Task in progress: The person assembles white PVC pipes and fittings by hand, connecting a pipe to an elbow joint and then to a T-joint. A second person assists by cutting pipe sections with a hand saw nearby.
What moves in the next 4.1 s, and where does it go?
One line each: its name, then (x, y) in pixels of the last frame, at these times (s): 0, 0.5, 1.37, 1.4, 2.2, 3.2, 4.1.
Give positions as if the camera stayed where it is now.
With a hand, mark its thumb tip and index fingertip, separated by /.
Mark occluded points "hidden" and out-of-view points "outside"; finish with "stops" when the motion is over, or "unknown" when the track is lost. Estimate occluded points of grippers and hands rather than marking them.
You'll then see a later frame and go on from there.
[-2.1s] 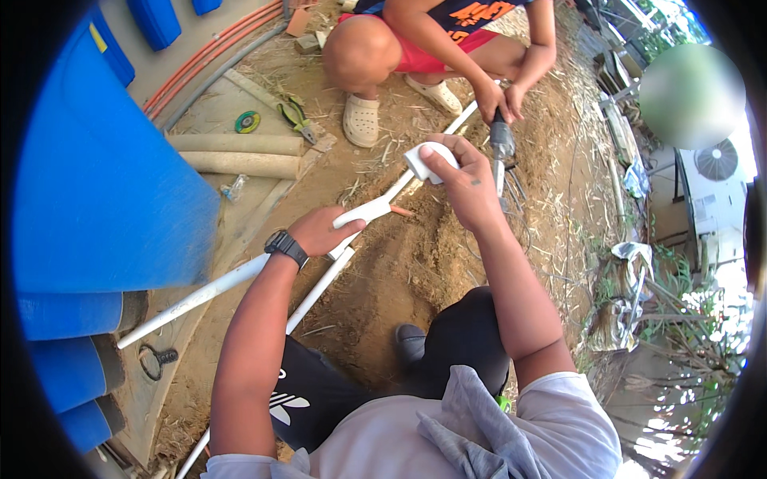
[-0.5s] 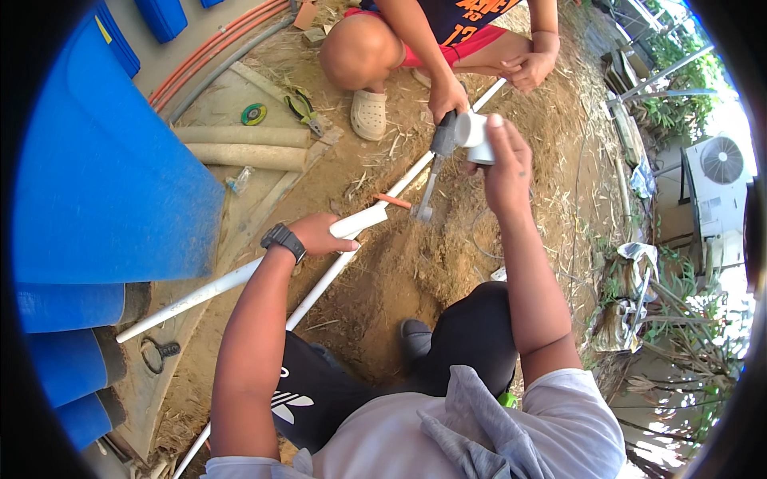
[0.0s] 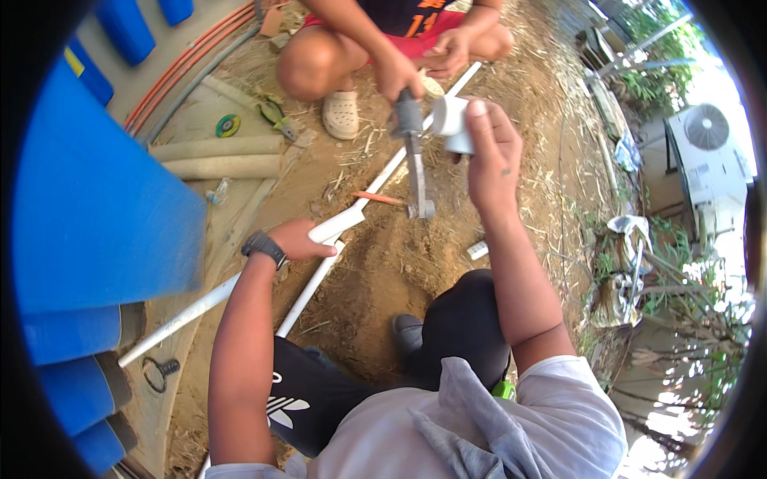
white pipe with red stripe: (228, 289) (214, 299) (220, 303) (223, 302) (259, 288) (253, 299) (272, 285)
white elbow pipe fitting: (453, 122) (481, 114) (471, 139) (475, 139) (456, 201) (444, 213) (453, 208)
left hand: (335, 254)/(319, 245) (337, 239)/(315, 251) (347, 234)/(326, 254) (349, 234)/(328, 255) (380, 230)/(353, 248) (392, 230)/(363, 251) (407, 230)/(375, 247)
right hand: (468, 104)/(453, 107) (503, 98)/(484, 94) (478, 117)/(470, 133) (480, 118)/(471, 135) (454, 183)/(452, 194) (444, 196)/(436, 208) (454, 192)/(446, 198)

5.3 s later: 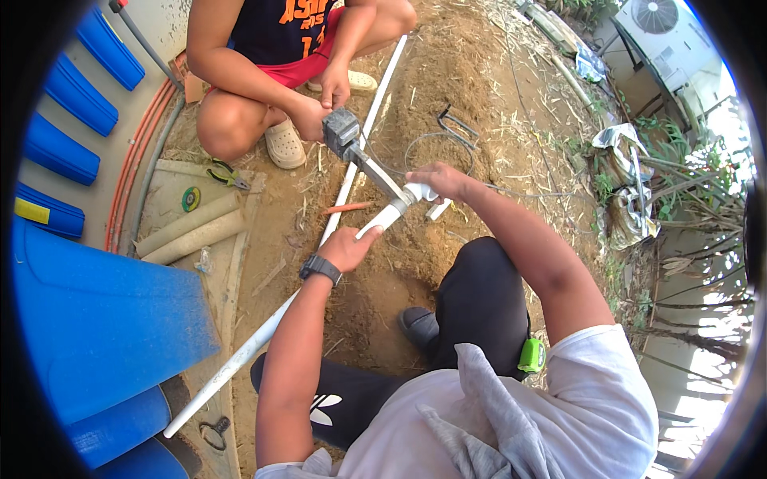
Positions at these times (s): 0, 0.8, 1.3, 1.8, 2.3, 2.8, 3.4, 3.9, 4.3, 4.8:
white pipe with red stripe: (285, 310) (291, 309) (292, 307) (291, 307) (291, 306) (294, 305) (299, 299) (307, 294) (314, 291) (315, 291)
right hand: (408, 176)/(410, 188) (405, 181)/(410, 189) (400, 185)/(407, 193) (394, 188)/(399, 198) (389, 187)/(407, 207) (392, 186)/(411, 205) (391, 185)/(411, 206) (392, 185)/(408, 204) (392, 185)/(408, 202) (392, 183)/(406, 196)

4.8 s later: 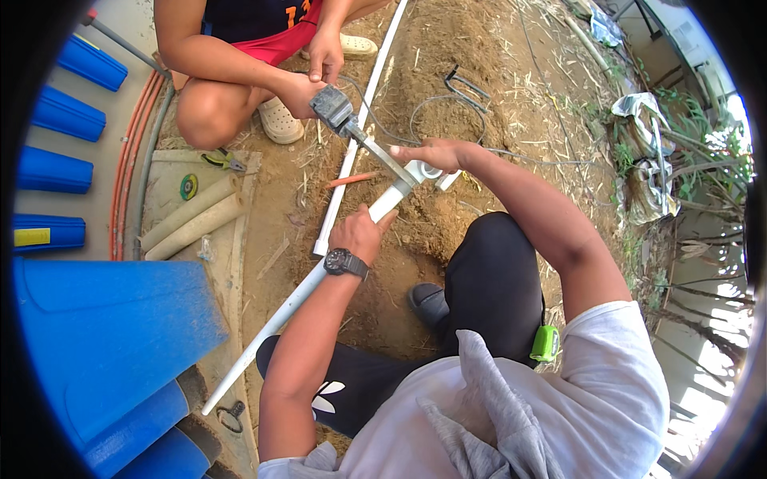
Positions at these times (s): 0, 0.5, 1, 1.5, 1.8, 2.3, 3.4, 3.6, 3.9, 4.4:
white pipe with red stripe: (315, 277) (320, 275) (314, 284) (345, 244) (281, 310) (290, 302) (313, 286) (344, 245) (345, 243) (287, 311)
left hand: (395, 214)/(365, 219) (368, 247)/(353, 241) (359, 259)/(344, 264) (355, 258)/(343, 258) (353, 255)/(343, 256) (350, 251)/(339, 250) (357, 262)/(345, 259) (357, 264)/(343, 265) (351, 258)/(341, 256) (349, 255)/(340, 251)
right hand: (392, 155)/(410, 167) (387, 150)/(408, 159) (405, 149)/(410, 167) (403, 157)/(408, 169) (402, 157)/(407, 168) (402, 154)/(411, 170) (421, 149)/(420, 165) (416, 151)/(416, 165) stops

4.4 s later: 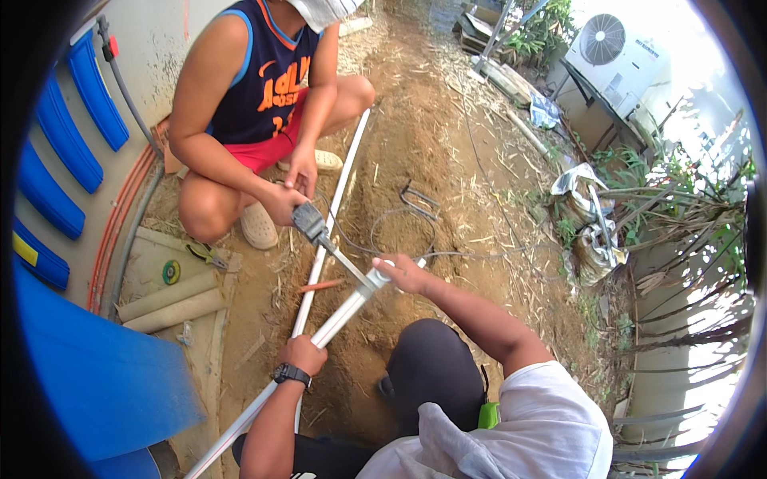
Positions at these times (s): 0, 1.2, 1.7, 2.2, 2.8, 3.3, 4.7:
white pipe with red stripe: (266, 396) (283, 378) (309, 343) (262, 394) (286, 377) (262, 398) (312, 340)
right hand: (374, 259)/(378, 272) (372, 270)/(370, 264) (365, 266)/(369, 269) (354, 248)/(383, 273) (366, 260)/(360, 255) (361, 259)/(366, 263) (382, 284)/(366, 269)

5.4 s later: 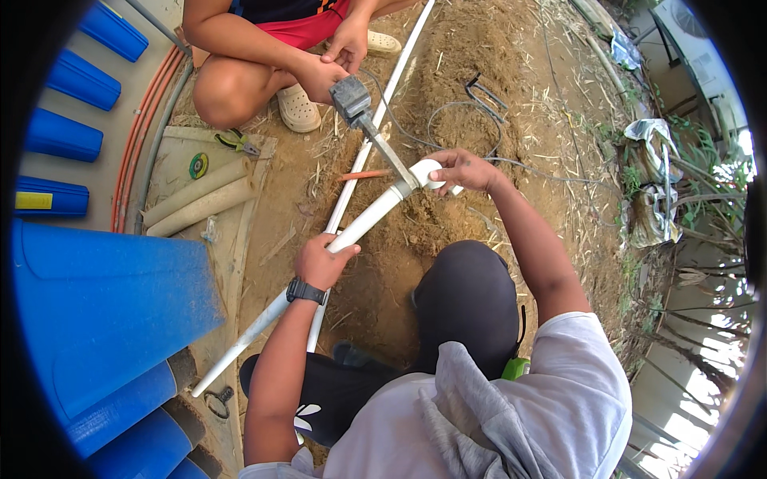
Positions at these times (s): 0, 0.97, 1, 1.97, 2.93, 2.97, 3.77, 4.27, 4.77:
white pipe with red stripe: (280, 304) (268, 314) (268, 314) (241, 343) (263, 334) (262, 336) (265, 328) (256, 326) (257, 257)
white elbow pipe fitting: (428, 172) (428, 172) (430, 171) (415, 166) (407, 211) (407, 212) (397, 212) (387, 203) (328, 164)
left hand: (358, 249)/(340, 245) (347, 254)/(333, 240) (345, 254)/(331, 240) (334, 269)/(323, 254) (355, 278)/(333, 276) (354, 277)/(332, 276) (332, 280)/(319, 277) (341, 265)/(318, 267) (275, 255)/(257, 257)
right hand: (429, 176)/(418, 167) (429, 172)/(420, 169) (430, 171)/(421, 169) (415, 156)/(420, 171) (402, 215)/(403, 209) (401, 216)/(402, 209) (387, 226)/(394, 209) (372, 210)/(386, 201) (301, 158)/(332, 177)

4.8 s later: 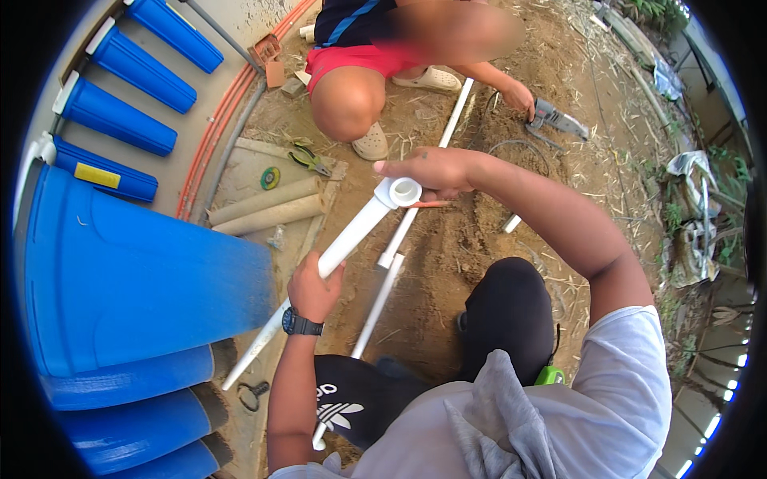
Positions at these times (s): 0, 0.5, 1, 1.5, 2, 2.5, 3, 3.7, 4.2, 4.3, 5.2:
white pipe with red stripe: (327, 263) (329, 313) (342, 299) (294, 321) (290, 320) (298, 316) (318, 299) (284, 347) (278, 347) stops
white elbow pipe fitting: (399, 192) (402, 265) (419, 245) (420, 210) (409, 202) (413, 202) (443, 172) (341, 234) (328, 237) (330, 240) (328, 257)
left hand: (341, 265)/(324, 265) (335, 314)/(323, 316) (351, 301)/(340, 303) (364, 282)/(355, 280) (361, 276)/(348, 275) (361, 279)/(352, 276) (368, 264)/(366, 259) (316, 309)/(313, 306) (317, 305)/(308, 302) (317, 307)/(307, 303) (314, 309)/(304, 307)
right hand: (378, 184)/(401, 203) (422, 274)/(404, 243) (434, 259)/(413, 229) (425, 235)/(410, 207) (407, 206)/(414, 209) (415, 212)/(420, 214) (447, 178)/(442, 177) (341, 246)/(349, 236) (335, 246)/(337, 235) (339, 245)/(337, 236) (342, 272)/(324, 253)

